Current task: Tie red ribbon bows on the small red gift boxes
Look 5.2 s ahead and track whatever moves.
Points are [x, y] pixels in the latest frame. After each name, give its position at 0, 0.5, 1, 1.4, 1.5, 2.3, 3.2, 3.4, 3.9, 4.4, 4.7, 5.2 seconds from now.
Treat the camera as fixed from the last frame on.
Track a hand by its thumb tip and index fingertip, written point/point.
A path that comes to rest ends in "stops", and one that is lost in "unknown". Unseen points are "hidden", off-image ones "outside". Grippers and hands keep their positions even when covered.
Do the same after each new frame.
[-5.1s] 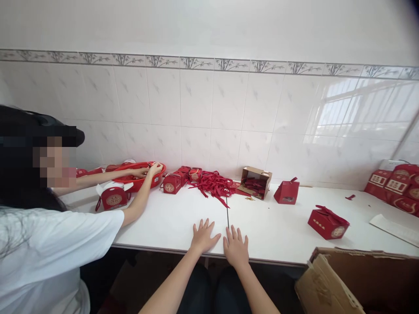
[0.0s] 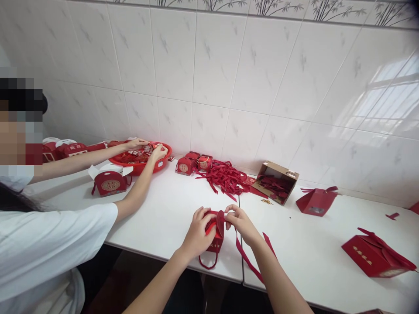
small red gift box with cord handle: [214, 232] [216, 236] [217, 236] [217, 237] [217, 237] [218, 239] [216, 240] [216, 240] [214, 238] [216, 239] [216, 240] [218, 242]
red satin ribbon: [245, 255] [246, 257] [246, 256] [246, 258] [246, 258] [244, 256] [244, 256] [238, 249] [234, 233] [216, 227] [209, 227] [208, 227]
left hand: [213, 226]/[218, 218] [215, 228]/[222, 220] [216, 228]/[223, 221] [216, 229]/[223, 221] [217, 230]/[224, 222] [218, 230]/[225, 221] [218, 225]/[224, 222] [216, 220]/[221, 220] [210, 226]/[211, 215] [204, 223]/[204, 218] [205, 226]/[205, 218] [207, 219]/[206, 225]
right hand: [226, 217]/[225, 214] [226, 220]/[226, 217] [228, 220]/[228, 216] [231, 222]/[229, 217] [231, 222]/[229, 218] [228, 222]/[227, 219] [227, 223]/[227, 218] [225, 220]/[225, 215] [256, 196]/[253, 200] [216, 216]/[217, 222] [211, 223]/[210, 228] [210, 223]/[211, 228]

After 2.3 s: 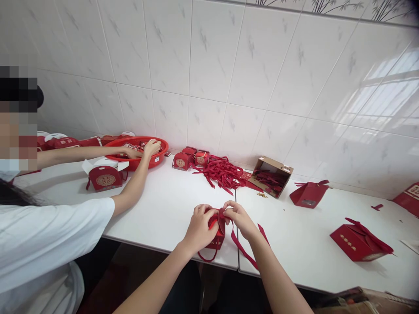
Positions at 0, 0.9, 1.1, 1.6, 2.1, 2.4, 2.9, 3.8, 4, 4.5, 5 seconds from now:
red satin ribbon: [240, 244] [240, 244] [235, 238] [231, 223] [214, 218] [207, 219] [206, 219] [215, 217] stops
left hand: [215, 221]/[222, 213] [216, 217]/[221, 214] [213, 212]/[219, 212] [207, 218]/[208, 207] [201, 215]/[202, 210] [203, 217]/[203, 211] [204, 211]/[203, 217] [201, 211]/[200, 213] [211, 216]/[207, 215] [204, 218]/[201, 219] [198, 232]/[200, 231]
right hand: [225, 213]/[224, 211] [224, 215]/[224, 210] [222, 212]/[222, 207] [252, 188]/[249, 192] [213, 208]/[214, 214] [208, 215]/[208, 220] [208, 215]/[208, 219] [229, 216]/[229, 220] [226, 217]/[231, 225] [231, 219]/[236, 219] [233, 229]/[230, 240]

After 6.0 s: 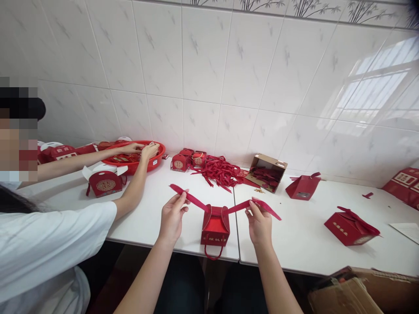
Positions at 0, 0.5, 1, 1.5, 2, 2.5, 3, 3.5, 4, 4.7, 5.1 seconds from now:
red satin ribbon: [216, 210] [215, 212] [215, 212] [216, 212] [217, 191] [213, 192] [214, 212] [215, 216] [213, 217] stops
left hand: [187, 194]/[188, 191] [205, 182]/[205, 180] [205, 175]/[204, 172] [213, 174]/[212, 170] [219, 190]/[218, 172] [213, 183]/[215, 171] [174, 211]/[174, 202] [202, 214]/[198, 210] [208, 217]/[203, 210] [203, 228]/[202, 232] [212, 220]/[216, 216]
right hand: [251, 201]/[252, 200] [243, 182]/[241, 181] [242, 178]/[240, 176] [234, 178]/[233, 175] [223, 190]/[218, 189] [226, 194]/[216, 192] [260, 212]/[260, 216] [237, 213]/[234, 208] [223, 215]/[222, 210] [233, 215]/[231, 221] [217, 222]/[217, 228]

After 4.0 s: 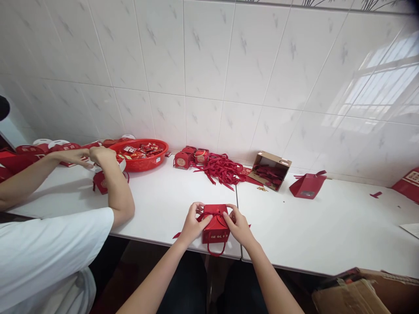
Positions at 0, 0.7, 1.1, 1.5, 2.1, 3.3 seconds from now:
left hand: [210, 215]/[205, 208] [205, 225]/[204, 229] [214, 218]/[218, 214] [213, 221]/[221, 216] [208, 219]/[211, 222] [204, 218]/[206, 219]
right hand: [225, 213]/[224, 207] [235, 213]/[234, 219] [219, 219]/[219, 225] [221, 223]/[221, 227] [228, 224]/[226, 226] [224, 243]/[222, 215]

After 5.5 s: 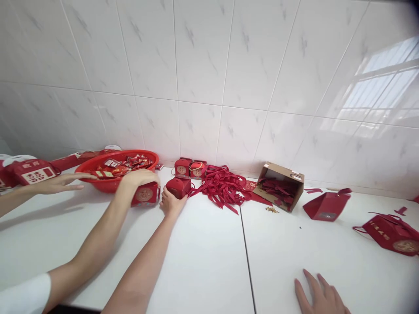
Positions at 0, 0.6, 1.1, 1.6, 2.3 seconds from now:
small red gift box with cord handle: [178, 188] [210, 281] [214, 291] outside outside
red satin ribbon: [195, 190] [234, 266] [262, 260] [310, 305] outside
left hand: [186, 194]/[165, 186] [214, 297]/[190, 255] outside/[193, 252] [204, 303]/[208, 257] [216, 271]/[221, 267]

